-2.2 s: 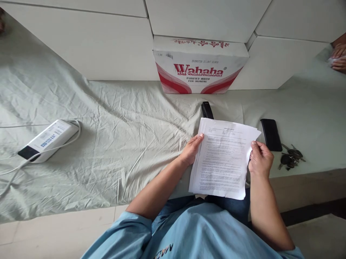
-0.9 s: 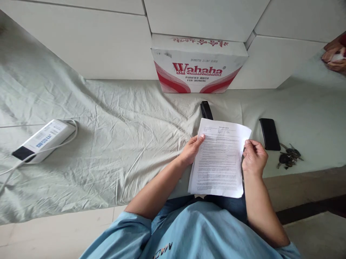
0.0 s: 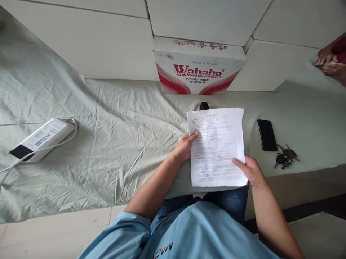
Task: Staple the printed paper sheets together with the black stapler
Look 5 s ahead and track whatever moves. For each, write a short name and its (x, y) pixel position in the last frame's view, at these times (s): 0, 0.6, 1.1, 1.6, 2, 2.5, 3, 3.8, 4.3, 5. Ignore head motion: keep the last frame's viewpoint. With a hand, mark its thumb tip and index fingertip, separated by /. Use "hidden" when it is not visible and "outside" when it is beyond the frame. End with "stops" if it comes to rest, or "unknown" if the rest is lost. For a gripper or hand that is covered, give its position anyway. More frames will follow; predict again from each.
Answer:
stack of printed paper sheets: (217, 147) (233, 133) (233, 147) (233, 156) (234, 150) (235, 151) (238, 149) (238, 147) (237, 149) (234, 148)
left hand: (200, 131)/(201, 135) (199, 133)/(197, 127) (205, 132)/(197, 137) (198, 122)/(202, 121) (198, 116)/(203, 106) (198, 116)/(206, 106) (198, 116)/(206, 106) (207, 115)/(209, 108) (208, 118)/(209, 108) (207, 119)/(208, 110)
right hand: (232, 159)/(229, 158) (247, 164)/(251, 153) (246, 168)/(244, 159) (241, 173)/(239, 169) (240, 169)/(239, 164) (243, 170)/(245, 162) (245, 167)/(247, 161) (241, 166)/(243, 159) (238, 169)/(243, 159) (238, 169)/(241, 158)

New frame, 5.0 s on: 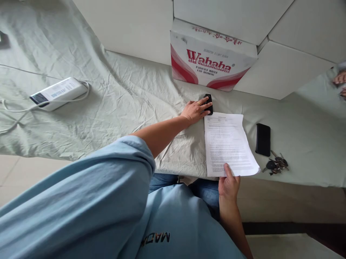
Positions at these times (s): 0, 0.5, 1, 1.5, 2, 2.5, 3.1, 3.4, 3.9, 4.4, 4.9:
stack of printed paper sheets: (228, 145) (221, 157) (217, 160) (211, 161) (210, 154) (213, 154) (213, 155) (215, 154) (211, 157) stops
left hand: (208, 112)/(212, 105) (205, 114)/(207, 105) (201, 145)/(203, 147) (199, 151)/(200, 149) (192, 137)/(194, 139) (193, 138)/(194, 136) (194, 143)/(196, 140) (194, 143)/(195, 139) (193, 140)/(194, 140) (194, 140)/(196, 141) (194, 141)/(197, 144)
right hand: (226, 163)/(232, 156) (218, 176)/(221, 169) unknown

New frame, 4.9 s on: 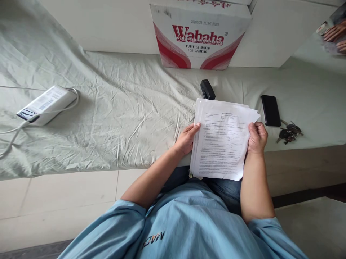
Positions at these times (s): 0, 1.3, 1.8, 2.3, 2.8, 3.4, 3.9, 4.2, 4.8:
left hand: (202, 123)/(205, 127) (199, 121)/(203, 123) (207, 128)/(206, 126) (208, 129)/(208, 131) (208, 129)/(209, 132) (207, 128)/(209, 132) (205, 126)/(206, 130) (202, 123)/(205, 129) (201, 122)/(204, 121)

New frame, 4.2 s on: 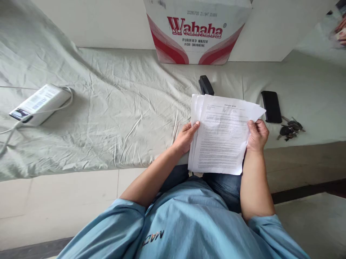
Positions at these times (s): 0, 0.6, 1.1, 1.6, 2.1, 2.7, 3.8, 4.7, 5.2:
left hand: (200, 120)/(203, 127) (199, 120)/(203, 119) (200, 121)/(204, 118) (201, 122)/(203, 125) (201, 122)/(205, 125) (204, 124)/(209, 127) (203, 123)/(209, 125) (196, 119)/(205, 123) (197, 119)/(203, 123)
right hand: (249, 121)/(249, 123) (250, 121)/(251, 123) (251, 121)/(251, 123) (251, 121)/(252, 122) (250, 121)/(250, 123) (251, 121)/(250, 122) (243, 122)/(242, 121) (243, 124)/(242, 123) (248, 122)/(247, 121)

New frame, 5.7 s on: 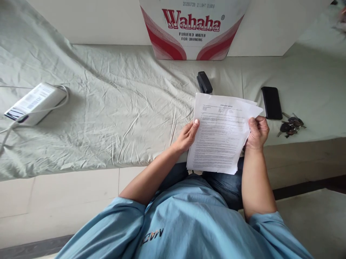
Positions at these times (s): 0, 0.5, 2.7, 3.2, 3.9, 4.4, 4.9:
stack of printed paper sheets: (221, 133) (221, 134) (236, 111) (249, 117) (239, 114) (247, 117) (246, 117)
left hand: (199, 120)/(208, 122) (202, 122)/(212, 124) (197, 106)/(197, 114) (215, 101)/(211, 107) (207, 102)/(196, 106) (196, 100)/(209, 85) (193, 104)/(210, 89)
right hand: (250, 119)/(251, 120) (250, 119)/(251, 120) (248, 139)/(257, 125) (258, 145)/(269, 134) (246, 144)/(254, 131) (246, 142)/(250, 137) (241, 140)/(246, 134)

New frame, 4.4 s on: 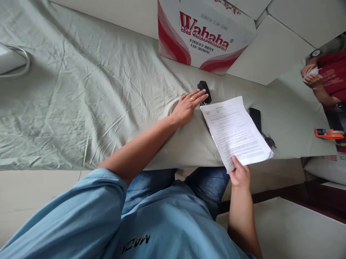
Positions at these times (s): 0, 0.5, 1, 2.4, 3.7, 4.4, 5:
stack of printed paper sheets: (236, 132) (235, 132) (232, 136) (206, 137) (210, 142) stops
left hand: (194, 107)/(208, 96) (190, 110)/(208, 100) (193, 110)/(209, 99) (198, 97)/(200, 103) (199, 99)/(198, 106) (201, 107)/(201, 110) (199, 102)/(198, 108)
right hand: (233, 155)/(235, 150) (229, 152)/(232, 147) (226, 157)/(230, 149) (230, 136)/(231, 140) (237, 139)/(233, 146) (236, 138)/(234, 146) (239, 138)/(237, 144)

